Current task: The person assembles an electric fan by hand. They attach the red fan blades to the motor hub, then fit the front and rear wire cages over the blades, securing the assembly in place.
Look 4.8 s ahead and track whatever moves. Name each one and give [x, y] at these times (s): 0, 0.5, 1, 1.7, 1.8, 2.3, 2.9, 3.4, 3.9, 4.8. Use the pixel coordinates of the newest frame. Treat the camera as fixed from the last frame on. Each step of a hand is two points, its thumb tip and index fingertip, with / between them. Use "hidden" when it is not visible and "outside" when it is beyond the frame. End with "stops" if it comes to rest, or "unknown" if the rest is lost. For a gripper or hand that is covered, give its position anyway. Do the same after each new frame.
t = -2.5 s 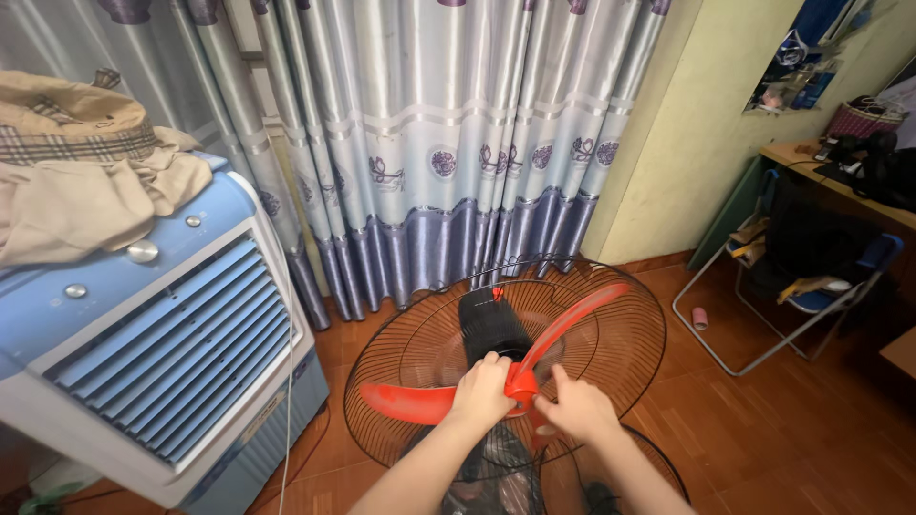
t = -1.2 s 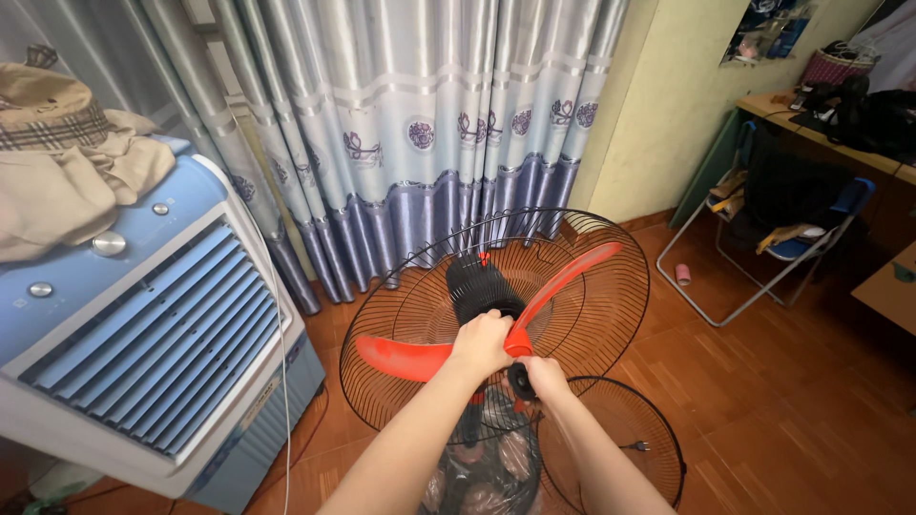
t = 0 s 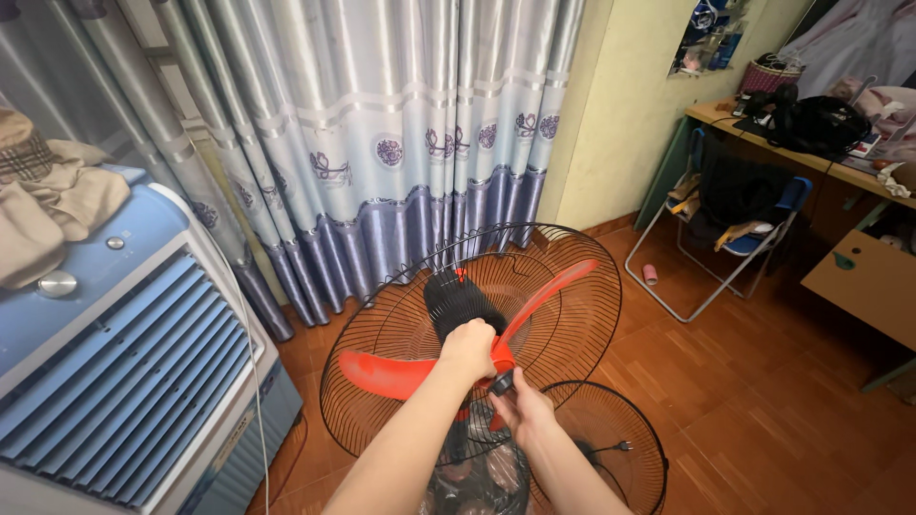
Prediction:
right hand: [519, 370]/[507, 381] [528, 379]/[518, 383] [515, 374]/[507, 381] [518, 380]/[515, 387] [519, 379]/[513, 383] [504, 383]/[510, 382] [495, 384]/[503, 388] [494, 382]/[504, 384] [503, 379]/[495, 389] [511, 381]/[482, 390]

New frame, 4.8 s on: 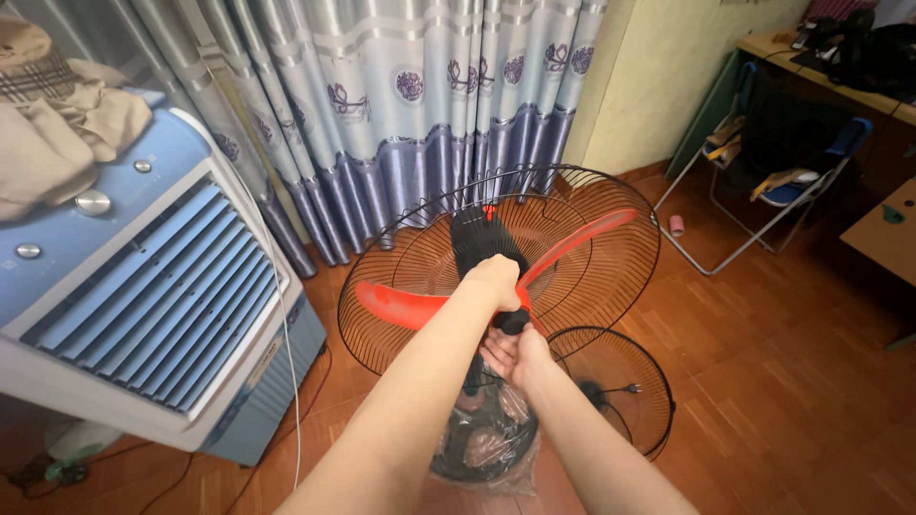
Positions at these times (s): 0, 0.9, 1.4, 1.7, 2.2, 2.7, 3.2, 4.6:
right hand: [526, 320]/[496, 328] [523, 315]/[508, 322] [533, 316]/[500, 331] [529, 317]/[510, 314] [526, 323]/[519, 318] [525, 320]/[502, 333] [516, 318]/[506, 316] [522, 313]/[510, 326]

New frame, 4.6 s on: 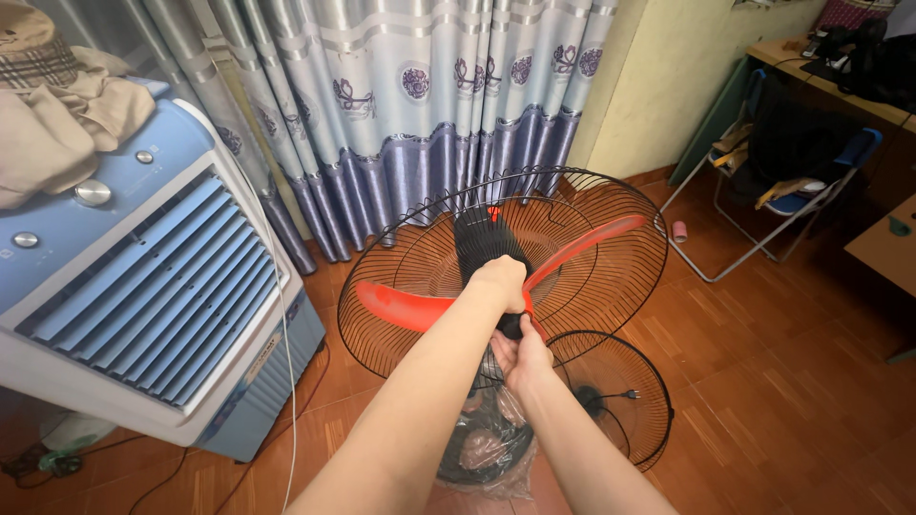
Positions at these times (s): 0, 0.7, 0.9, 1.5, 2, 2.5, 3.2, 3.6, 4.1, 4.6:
black blade locking cap: [512, 325] [510, 325] [511, 327] [511, 328] [513, 328] [510, 327] [509, 327] [507, 324] [515, 325] [533, 290]
left hand: [513, 305]/[512, 290] [510, 304]/[511, 290] [512, 304]/[511, 291] [515, 310]/[510, 292] [511, 305]/[512, 293] [507, 305]/[507, 293] [501, 307]/[506, 294] [496, 309]/[499, 297] [503, 312]/[487, 258] [509, 258]/[488, 251]
right hand: [525, 315]/[512, 328] [521, 313]/[512, 324] [525, 315]/[515, 324] [530, 310]/[508, 319] [535, 315]/[498, 326] [528, 314]/[503, 322] [523, 321]/[511, 326] [521, 320]/[510, 325] [528, 319]/[518, 320] [554, 283]/[531, 294]

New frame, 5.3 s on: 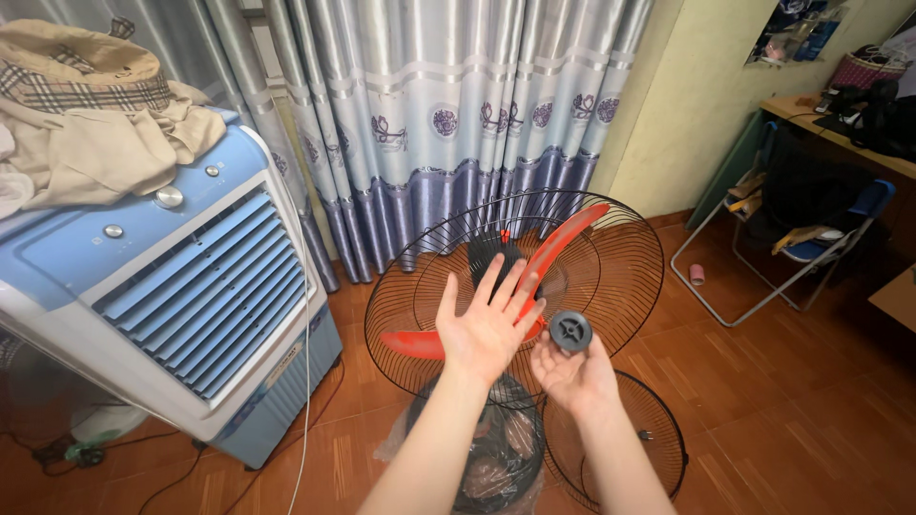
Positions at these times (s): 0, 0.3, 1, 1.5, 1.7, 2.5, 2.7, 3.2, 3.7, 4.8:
black blade locking cap: [570, 332] [561, 355] [529, 357] [516, 365] [517, 368] [526, 372] [526, 356] [530, 323] [537, 345] [533, 339]
left hand: [448, 274]/[501, 255] [454, 308]/[508, 287] [520, 355]/[515, 338] [490, 357]/[503, 344] [494, 360]/[505, 346] [503, 365]/[512, 352] [504, 351]/[512, 338] [518, 324]/[519, 310] [488, 323]/[507, 331] [509, 328]/[519, 333]
right hand: [585, 329]/[558, 325] [578, 351]/[548, 340] [539, 359]/[544, 338] [582, 349]/[570, 347] [585, 360]/[575, 357] [542, 372]/[538, 362] [539, 367]/[540, 355] [533, 324]/[538, 319] [536, 345]/[549, 338] [544, 337]/[540, 342]

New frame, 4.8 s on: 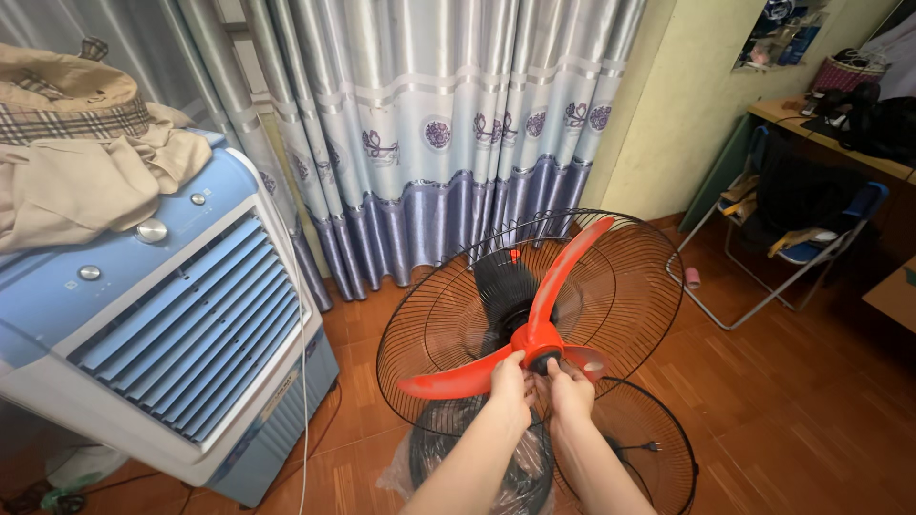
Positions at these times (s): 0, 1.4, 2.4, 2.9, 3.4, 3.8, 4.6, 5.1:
left hand: [520, 352]/[529, 357] [541, 361]/[518, 358] [524, 341]/[523, 353] [537, 352]/[520, 354] [527, 327]/[529, 349] [532, 329]/[529, 346] stops
right hand: [555, 359]/[551, 364] [563, 356]/[537, 383] [551, 357]/[544, 365] [561, 354]/[544, 360] [547, 355]/[546, 368] [552, 354]/[541, 366] stops

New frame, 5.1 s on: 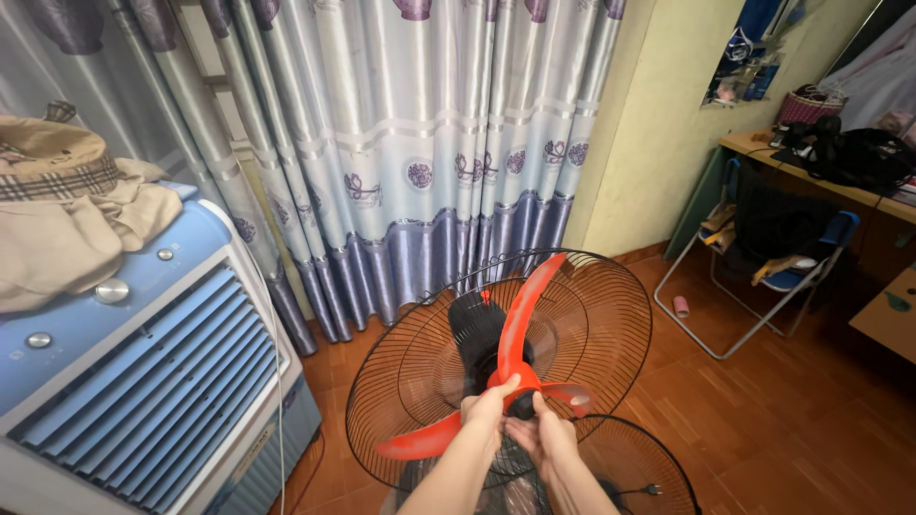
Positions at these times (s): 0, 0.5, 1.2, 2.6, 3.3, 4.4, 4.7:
left hand: [514, 375]/[509, 392] [514, 374]/[507, 396] [509, 375]/[505, 397] [508, 372]/[499, 391] [504, 374]/[506, 389] [507, 400]/[499, 412] [491, 422]/[488, 430]
right hand: [539, 393]/[523, 407] [529, 398]/[505, 414] [516, 405]/[521, 412] [536, 400]/[511, 408] [511, 406]/[533, 401] [505, 414]/[533, 392] [518, 436]/[545, 410]

